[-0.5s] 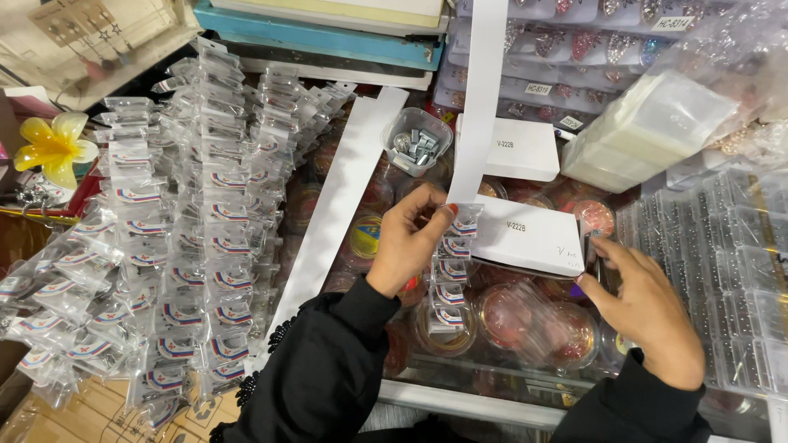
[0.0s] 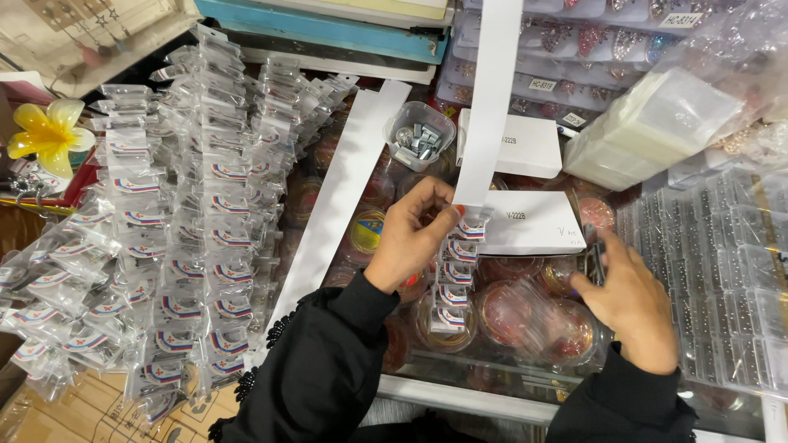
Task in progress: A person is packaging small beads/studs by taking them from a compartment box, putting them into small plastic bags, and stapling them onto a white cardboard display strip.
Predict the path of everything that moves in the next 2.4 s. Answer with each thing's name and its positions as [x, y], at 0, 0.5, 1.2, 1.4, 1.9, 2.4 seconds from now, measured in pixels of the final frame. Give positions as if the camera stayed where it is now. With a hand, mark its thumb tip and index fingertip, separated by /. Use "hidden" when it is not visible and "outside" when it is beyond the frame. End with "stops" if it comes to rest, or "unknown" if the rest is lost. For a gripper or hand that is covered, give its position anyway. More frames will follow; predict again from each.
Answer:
white cardboard strip with stapled bags: [478, 166] [546, 178] [582, 180] [581, 175] [428, 148] [424, 140]
metal stapler with purple tip: [592, 255] [577, 243] [549, 252] [546, 248] [616, 245] [588, 253]
left hand: [459, 209]/[453, 211] [486, 250]/[483, 248] [512, 277]/[497, 247] [513, 278]/[504, 233] [455, 204]/[424, 150] [508, 327]/[504, 322]
right hand: [573, 272]/[604, 224] [568, 257]/[590, 226] [524, 266]/[541, 243] [528, 261]/[548, 238] [599, 251]/[652, 219] [594, 256]/[608, 233]

